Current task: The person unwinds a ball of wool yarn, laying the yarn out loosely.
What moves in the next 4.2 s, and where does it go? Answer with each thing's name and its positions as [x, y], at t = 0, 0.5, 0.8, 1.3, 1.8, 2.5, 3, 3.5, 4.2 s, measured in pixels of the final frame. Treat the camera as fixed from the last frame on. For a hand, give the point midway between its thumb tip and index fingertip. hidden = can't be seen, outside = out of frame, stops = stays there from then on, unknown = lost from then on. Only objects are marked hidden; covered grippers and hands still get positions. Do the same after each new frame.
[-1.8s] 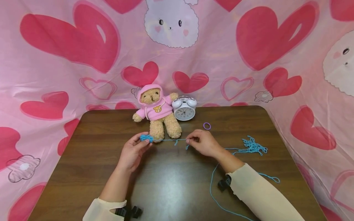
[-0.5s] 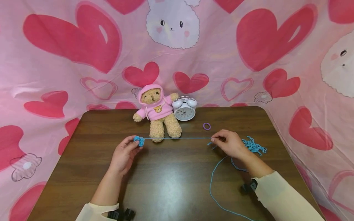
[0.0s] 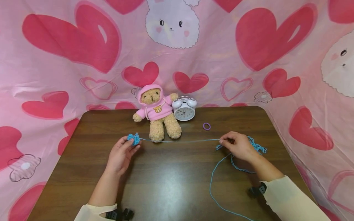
blue wool yarn ball: [134, 139] [128, 140] [125, 140] [116, 142] [106, 144] [99, 147] [97, 146] [108, 144] [116, 141]
left hand: [132, 139] [125, 140] [122, 140] [113, 142] [103, 146] [95, 146] [94, 146] [104, 146] [113, 142]
right hand: [221, 142] [235, 141] [244, 141] [257, 141] [268, 143] [273, 145] [269, 147] [269, 146] [259, 141]

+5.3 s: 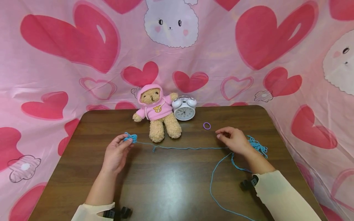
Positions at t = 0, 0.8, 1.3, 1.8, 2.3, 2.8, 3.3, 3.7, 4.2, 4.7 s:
blue wool yarn ball: [131, 138] [146, 136] [155, 136] [157, 135] [153, 136] [149, 138] [145, 139] [141, 139] [138, 137] [133, 138]
left hand: [128, 138] [144, 136] [152, 136] [154, 136] [151, 137] [147, 138] [143, 140] [139, 140] [133, 139] [128, 139]
right hand: [218, 135] [189, 141] [177, 146] [171, 151] [177, 149] [187, 147] [195, 146] [203, 145] [211, 145] [225, 142]

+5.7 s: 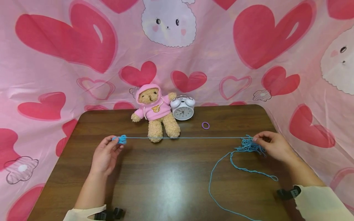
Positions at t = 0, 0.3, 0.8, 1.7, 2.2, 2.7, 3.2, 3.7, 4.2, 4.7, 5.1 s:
blue wool yarn ball: [121, 139] [117, 140] [110, 143] [105, 144] [111, 144] [114, 142] [117, 141] [121, 140] [128, 138] [139, 137] [146, 136]
left hand: [115, 139] [110, 140] [103, 141] [102, 141] [106, 140] [110, 139] [113, 139] [117, 138] [124, 138] [135, 136] [143, 135]
right hand: [256, 139] [262, 140] [266, 142] [270, 143] [269, 145] [272, 142] [261, 137] [241, 136] [219, 137] [200, 138] [187, 141]

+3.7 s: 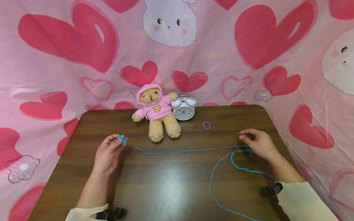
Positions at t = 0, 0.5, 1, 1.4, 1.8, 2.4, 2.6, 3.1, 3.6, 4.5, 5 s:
blue wool yarn ball: [122, 139] [129, 138] [139, 137] [147, 136] [154, 135] [154, 134] [151, 135] [146, 135] [141, 136] [133, 137] [129, 138]
left hand: [118, 138] [125, 137] [136, 135] [144, 135] [151, 135] [152, 134] [149, 134] [143, 134] [139, 134] [129, 136] [126, 136]
right hand: [242, 136] [220, 136] [201, 138] [188, 141] [174, 145] [172, 149] [175, 148] [188, 145] [200, 144] [221, 144] [233, 143]

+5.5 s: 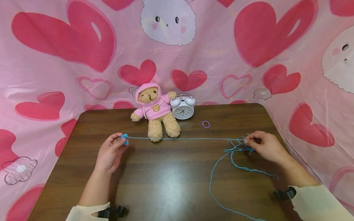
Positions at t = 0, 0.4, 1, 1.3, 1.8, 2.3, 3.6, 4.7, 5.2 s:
blue wool yarn ball: [125, 139] [121, 139] [117, 139] [116, 139] [109, 141] [102, 142] [114, 141] [120, 140] [125, 139]
left hand: [121, 137] [118, 138] [114, 138] [112, 138] [105, 139] [98, 140] [108, 141] [115, 139] [120, 138]
right hand: [247, 142] [258, 141] [265, 143] [269, 145] [278, 145] [281, 147] [273, 149] [258, 137] [236, 135]

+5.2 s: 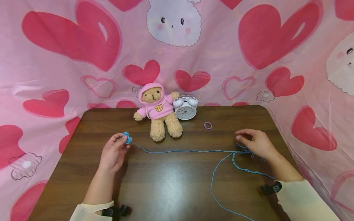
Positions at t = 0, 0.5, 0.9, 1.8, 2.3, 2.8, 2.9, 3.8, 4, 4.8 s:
blue wool yarn ball: [128, 138] [132, 137] [139, 136] [157, 136] [163, 136] [163, 137] [162, 137] [152, 137] [149, 137] [140, 139]
left hand: [123, 137] [128, 135] [135, 135] [154, 135] [161, 136] [160, 136] [159, 136] [148, 135] [145, 135] [136, 138]
right hand: [238, 136] [222, 137] [210, 139] [183, 143] [171, 146] [170, 149] [172, 150] [187, 149] [191, 148] [207, 146]

